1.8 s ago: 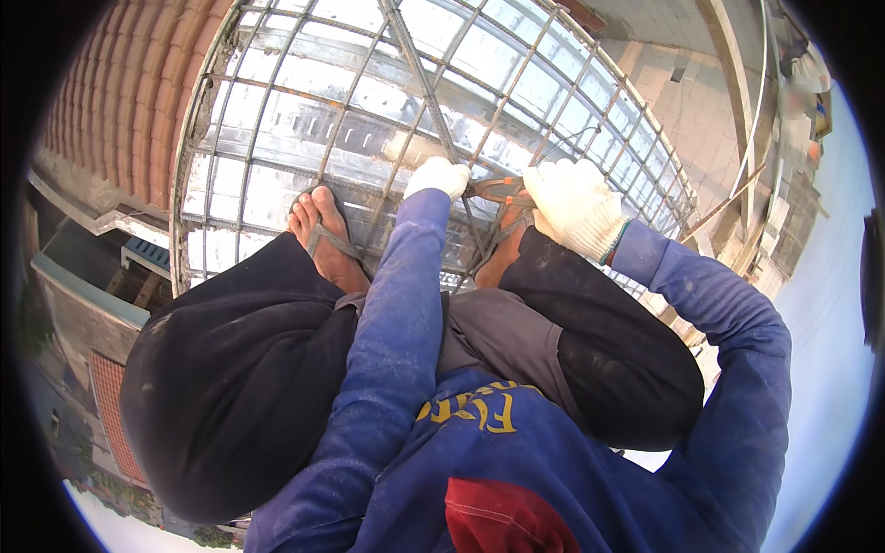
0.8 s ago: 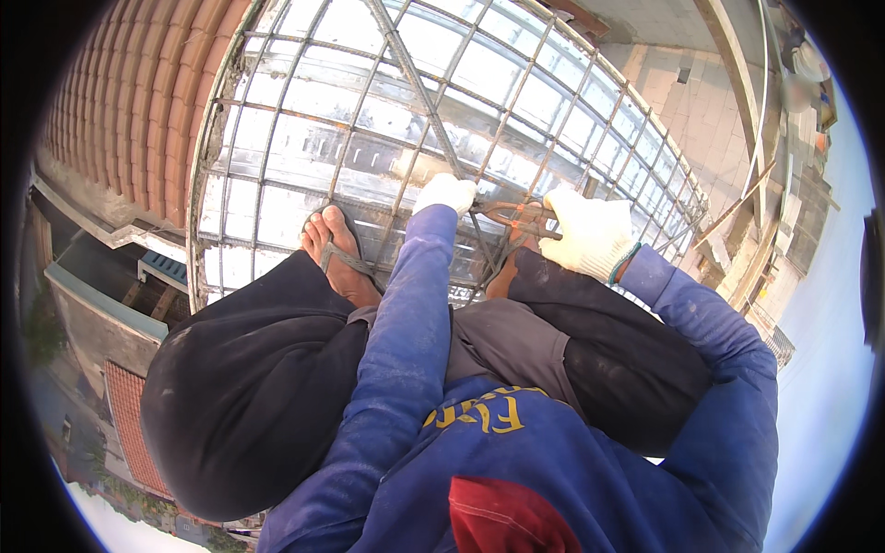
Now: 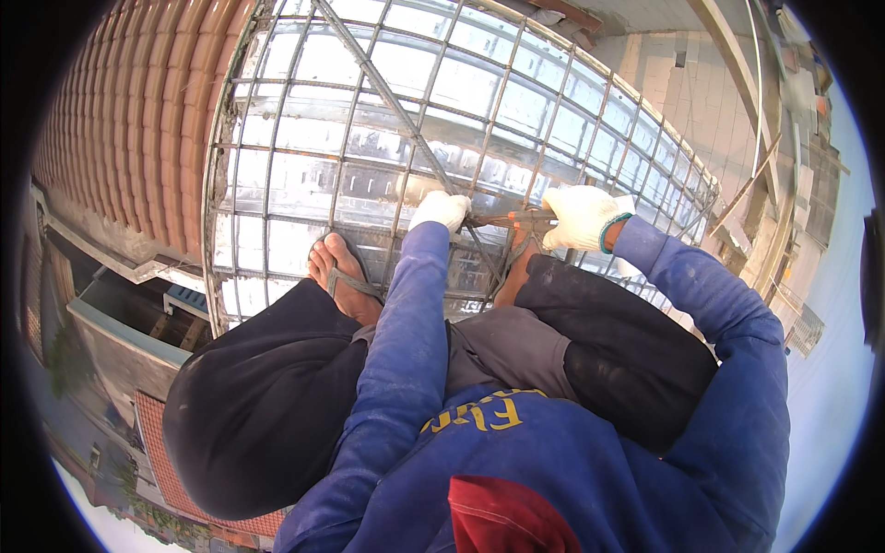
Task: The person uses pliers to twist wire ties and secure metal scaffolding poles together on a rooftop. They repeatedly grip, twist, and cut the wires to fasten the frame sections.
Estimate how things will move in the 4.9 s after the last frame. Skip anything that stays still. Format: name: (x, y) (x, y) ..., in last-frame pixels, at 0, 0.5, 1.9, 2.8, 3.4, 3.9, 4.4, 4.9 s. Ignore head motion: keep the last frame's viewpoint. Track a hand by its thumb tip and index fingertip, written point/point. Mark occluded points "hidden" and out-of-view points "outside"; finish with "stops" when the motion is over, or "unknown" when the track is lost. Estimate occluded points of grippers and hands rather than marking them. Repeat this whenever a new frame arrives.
rusty orange-handled pliers: (509, 220) (510, 230) (515, 257) (483, 243) (506, 259) (516, 264) (493, 237) (494, 232)
short white PVC pipe: hidden hidden (626, 237) (622, 215) (502, 128) (490, 179) stops
left hand: (465, 205)/(454, 209) (465, 199)/(443, 226) (470, 224)/(469, 236) (477, 222)/(477, 229) (493, 226)/(493, 234) (490, 224)/(492, 227) (466, 228)/(470, 231) (453, 217)/(452, 222)
right hand: (554, 241)/(552, 212) (544, 248)/(542, 254) (527, 273)/(519, 252) (619, 234)/(610, 219) (521, 164)/(532, 111) (510, 247)/(504, 233) (512, 258)/(509, 250) (516, 252)/(511, 241)

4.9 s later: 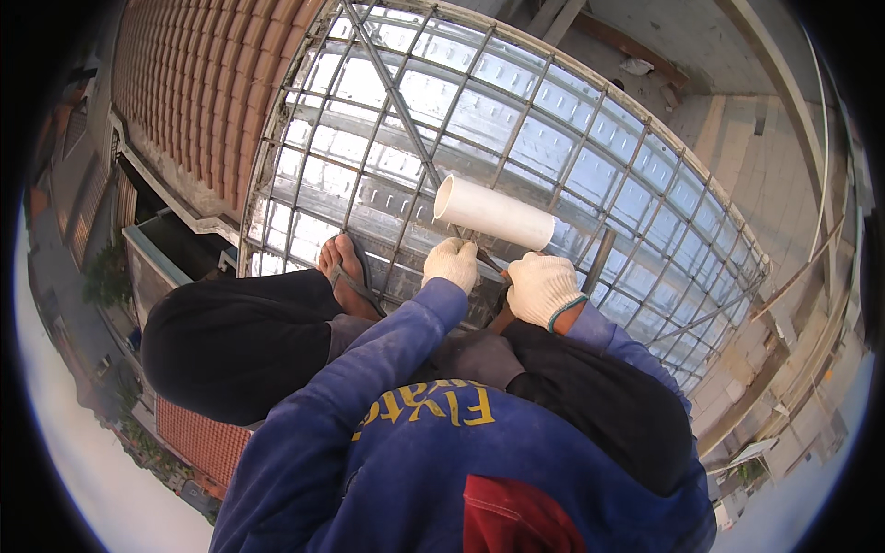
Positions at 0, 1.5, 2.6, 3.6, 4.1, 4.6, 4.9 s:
rusty orange-handled pliers: (498, 268) (602, 253) (661, 186) (527, 285) (521, 286) (523, 289) (494, 252)
left hand: (465, 246)/(467, 251) (447, 260)/(436, 253) (457, 250)/(452, 256) (476, 260)/(483, 265) (480, 262)/(489, 268) (476, 263)/(495, 269) (505, 250)/(519, 254)
right hand: (514, 293)/(514, 281) (599, 270)/(606, 269) (668, 192)/(665, 159) (517, 297)/(520, 303) (506, 290)/(515, 301) (506, 303)/(522, 308) (512, 277)/(527, 268)

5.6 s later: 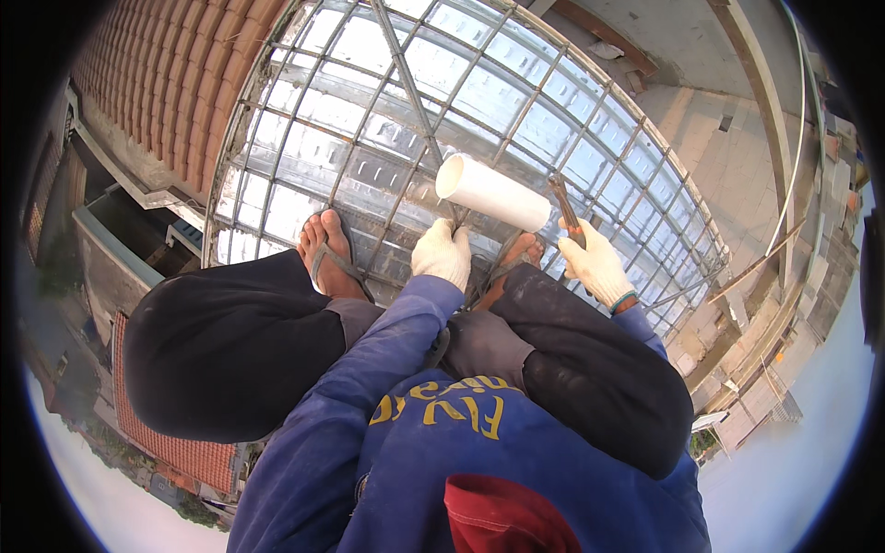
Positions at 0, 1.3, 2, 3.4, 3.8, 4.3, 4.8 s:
rusty orange-handled pliers: (568, 214) (607, 350) (590, 323) hidden hidden (587, 324) (587, 328)
short white PVC pipe: (494, 194) (617, 308) (598, 282) (644, 424) (642, 424) (695, 332) (651, 238)
strands of dark tie wire: (458, 218) hidden hidden (694, 405) (692, 405) hidden hidden
left hand: (464, 230)/(451, 229) outside/(548, 14) (749, 123)/(727, 108) (669, 414)/(696, 407) (666, 417)/(691, 409) (701, 341)/(700, 322) (674, 250)/(653, 228)
right hand: (562, 240)/(564, 230) (611, 334)/(609, 337) (594, 313)/(591, 310) (588, 327)/(585, 336) stops

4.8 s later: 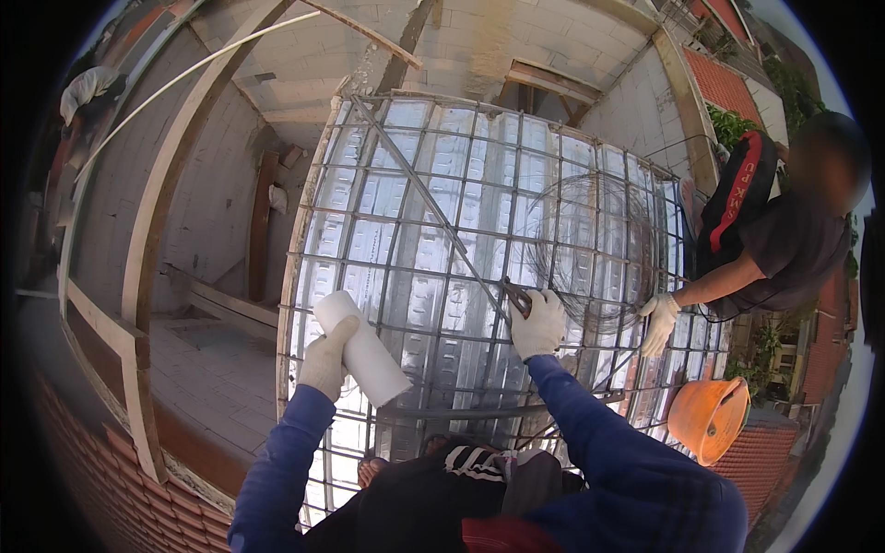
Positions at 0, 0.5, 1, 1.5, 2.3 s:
rusty orange-handled pliers: (519, 299) (527, 292) (537, 387) (542, 416) (527, 410)
short white PVC pipe: (362, 348) (401, 334) (400, 338) (388, 344) (366, 327)
left hand: (352, 323)/(355, 333) (413, 348)/(386, 330) (412, 348)/(385, 326) (407, 348)/(375, 322) (367, 316)/(357, 308)
right hand: (515, 307)/(531, 293) (526, 304)/(538, 291) (529, 400)/(543, 384) (534, 427)/(555, 415) (535, 414)/(528, 396)

